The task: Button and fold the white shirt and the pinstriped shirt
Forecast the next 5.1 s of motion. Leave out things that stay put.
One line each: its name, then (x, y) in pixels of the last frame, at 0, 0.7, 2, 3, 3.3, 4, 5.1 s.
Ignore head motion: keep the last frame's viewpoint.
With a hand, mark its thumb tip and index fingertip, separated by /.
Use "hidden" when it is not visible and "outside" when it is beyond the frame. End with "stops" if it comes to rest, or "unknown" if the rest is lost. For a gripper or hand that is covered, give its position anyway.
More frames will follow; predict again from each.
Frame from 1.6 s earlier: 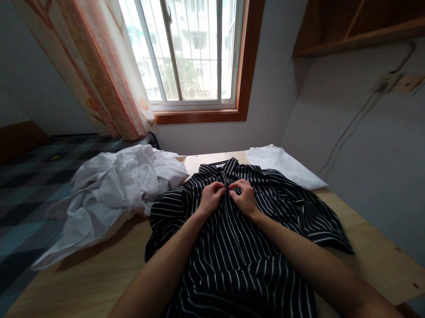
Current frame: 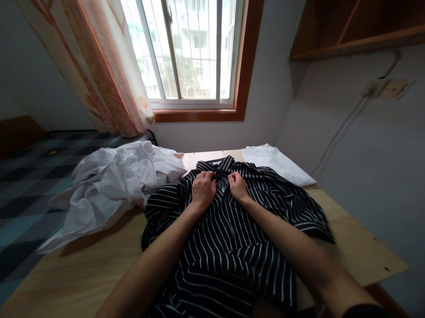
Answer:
left hand: (215, 182)/(217, 179) (219, 240)/(229, 215) (216, 192)/(217, 195) (217, 191)/(217, 190) (214, 192)/(216, 192) (221, 189)/(218, 190) (219, 190)/(218, 186)
right hand: (229, 176)/(228, 179) (236, 219)/(231, 204) (220, 193)/(220, 196) (220, 191)/(219, 193) (223, 187)/(224, 190) (225, 163)/(226, 164) (222, 186)/(223, 186)

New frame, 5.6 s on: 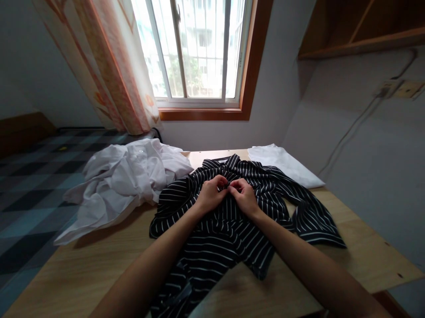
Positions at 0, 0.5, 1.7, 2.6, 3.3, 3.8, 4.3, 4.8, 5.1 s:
left hand: (227, 189)/(228, 185) (228, 185)/(229, 187) (226, 189)/(227, 188) (228, 189)/(231, 179) (229, 183)/(229, 184) (228, 185)/(230, 184) (210, 173)/(210, 170) (207, 214)/(211, 212) (201, 208)/(205, 212)
right hand: (229, 186)/(230, 187) (231, 185)/(231, 187) (246, 169)/(245, 167) (234, 181)/(234, 182) (234, 183)/(233, 185) (232, 182)/(232, 183) (241, 176)/(245, 169) (242, 189)/(239, 192) (245, 186)/(240, 179)

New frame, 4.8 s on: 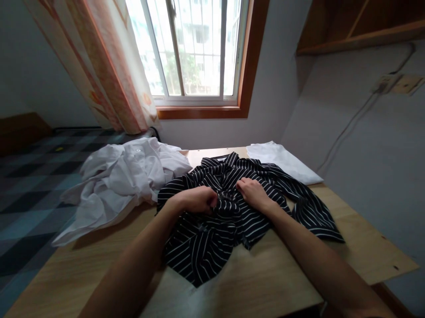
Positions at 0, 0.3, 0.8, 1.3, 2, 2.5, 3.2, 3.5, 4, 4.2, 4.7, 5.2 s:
left hand: (206, 212)/(210, 210) (199, 206)/(204, 210) (221, 246)/(223, 242) (236, 201)/(226, 206) (232, 185)/(228, 186) (235, 188)/(233, 188) (236, 189)/(233, 193) (237, 188)/(237, 192) (235, 188)/(234, 190) (236, 190)/(235, 193) (235, 192)/(239, 192) (170, 151)/(167, 149)
right hand: (241, 187)/(238, 190) (244, 184)/(239, 176) (254, 193)/(244, 185) (245, 202)/(244, 201) (235, 194)/(235, 195) (235, 193)/(236, 196) (239, 190)/(239, 194) (236, 192)/(237, 196) (239, 191)/(238, 195) (240, 192)/(239, 195) (237, 194)/(237, 199) (306, 167)/(310, 170)

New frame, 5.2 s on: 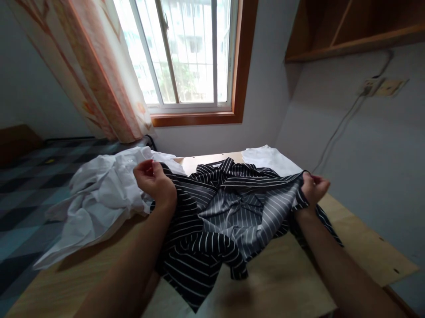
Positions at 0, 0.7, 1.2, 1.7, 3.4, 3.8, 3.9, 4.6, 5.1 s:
black pinstriped shirt: (227, 216) (226, 230) (163, 198) (107, 170) (111, 185) stops
white button-up shirt: (274, 162) (274, 162) (274, 162) (274, 162) (226, 207) (236, 220) (237, 225) (233, 230) (244, 237)
left hand: (162, 161)/(159, 159) (225, 224)/(229, 196) unknown
right hand: (300, 172)/(304, 174) (224, 236)/(223, 235) (231, 217)/(227, 202) (230, 215)/(226, 203) (268, 191)/(269, 187) (246, 187)/(245, 175) (245, 183)/(244, 172) (287, 176)/(281, 177) (304, 181)/(301, 179)

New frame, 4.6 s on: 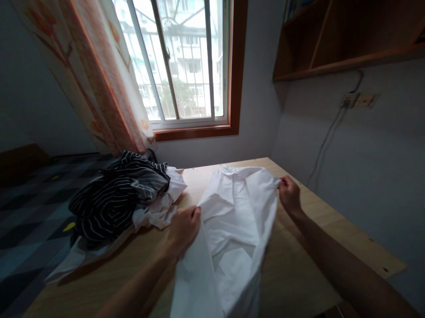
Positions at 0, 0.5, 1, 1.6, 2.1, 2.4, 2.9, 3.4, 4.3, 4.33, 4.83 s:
left hand: (196, 208)/(193, 222) (167, 222)/(173, 215) (225, 187)/(225, 184) stops
right hand: (279, 183)/(274, 184) (298, 187)/(295, 185) (230, 177)/(228, 176) (231, 179)/(230, 177) (228, 183)/(227, 182) stops

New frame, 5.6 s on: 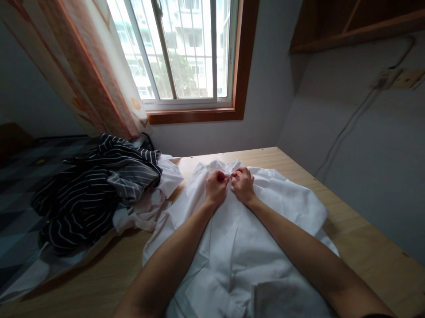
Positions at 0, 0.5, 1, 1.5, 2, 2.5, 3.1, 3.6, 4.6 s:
left hand: (227, 178)/(227, 180) (230, 181)/(231, 178) (230, 179)/(229, 176) (223, 182)/(226, 169) (235, 192)/(232, 190) (227, 180)/(227, 180) (227, 179)/(228, 180) (226, 178)/(227, 182) (229, 184)/(232, 180)
right hand: (233, 177)/(231, 177) (235, 176)/(232, 176) (233, 174)/(231, 177) (243, 168)/(242, 163) (242, 178)/(238, 176) (237, 169)/(233, 165) (230, 180)/(230, 182) stops

